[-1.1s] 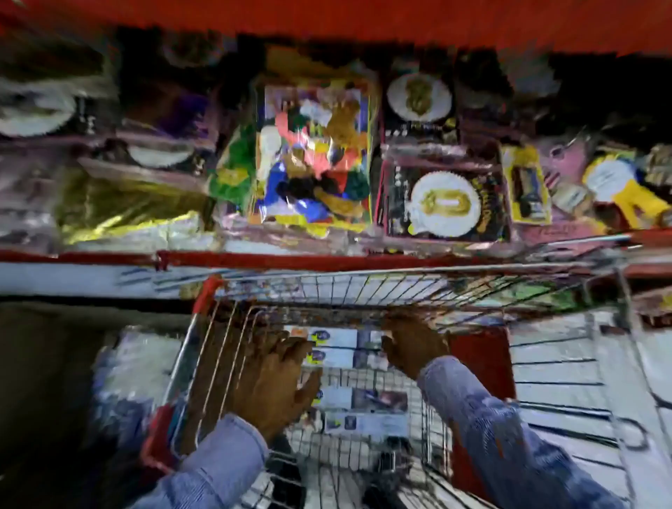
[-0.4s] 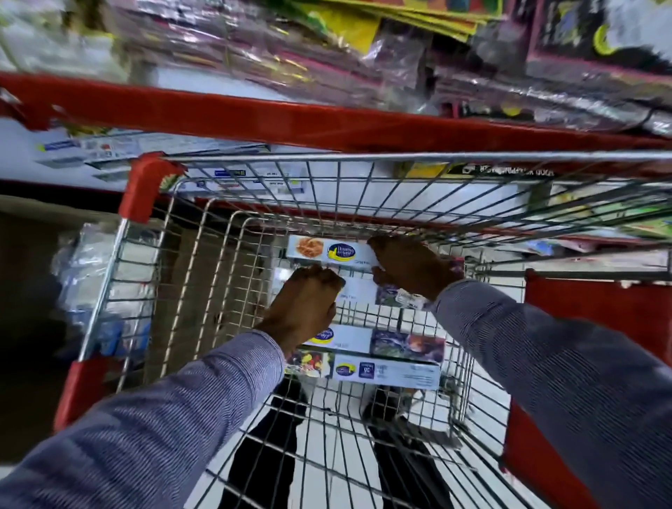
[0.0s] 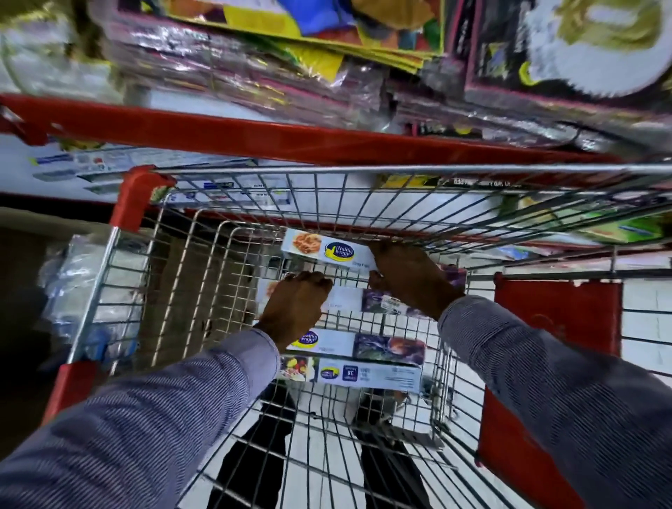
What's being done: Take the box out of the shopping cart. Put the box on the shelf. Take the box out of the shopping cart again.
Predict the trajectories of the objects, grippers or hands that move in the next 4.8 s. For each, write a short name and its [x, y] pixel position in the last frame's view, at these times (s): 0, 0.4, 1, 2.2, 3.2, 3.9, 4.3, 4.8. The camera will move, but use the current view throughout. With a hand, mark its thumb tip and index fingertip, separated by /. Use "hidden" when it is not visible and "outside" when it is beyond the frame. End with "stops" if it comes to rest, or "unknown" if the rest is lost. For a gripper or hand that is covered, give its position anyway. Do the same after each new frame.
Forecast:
light blue food wrap box: [373, 262] [395, 238] hidden hidden hidden hidden hidden hidden
light blue food wrap box: [346, 298] [347, 323] hidden hidden hidden hidden hidden hidden
light blue food wrap box: [350, 345] [350, 345] [350, 345] [350, 345] [350, 345] [350, 345] [341, 343] [348, 307]
left hand: [306, 307]/[321, 286] [287, 361]/[303, 299] unknown
right hand: [374, 273]/[374, 242] [387, 255]/[383, 198] unknown

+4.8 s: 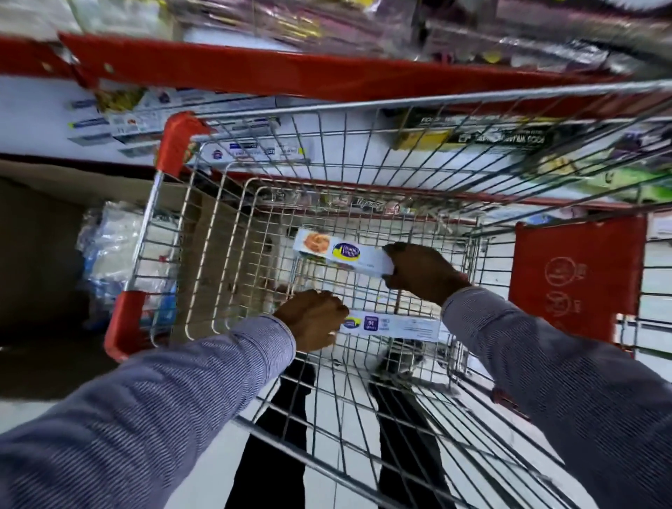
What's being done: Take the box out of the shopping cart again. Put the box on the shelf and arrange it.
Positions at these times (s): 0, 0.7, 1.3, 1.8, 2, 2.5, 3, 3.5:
light blue food wrap box: [373, 260] [483, 43] hidden hidden hidden hidden hidden hidden
light blue food wrap box with purple label: [365, 324] [427, 261] hidden hidden hidden hidden hidden hidden
left hand: [332, 333]/[336, 312] [341, 297]/[359, 231] unknown
right hand: [384, 277]/[387, 247] [493, 128]/[496, 28] unknown

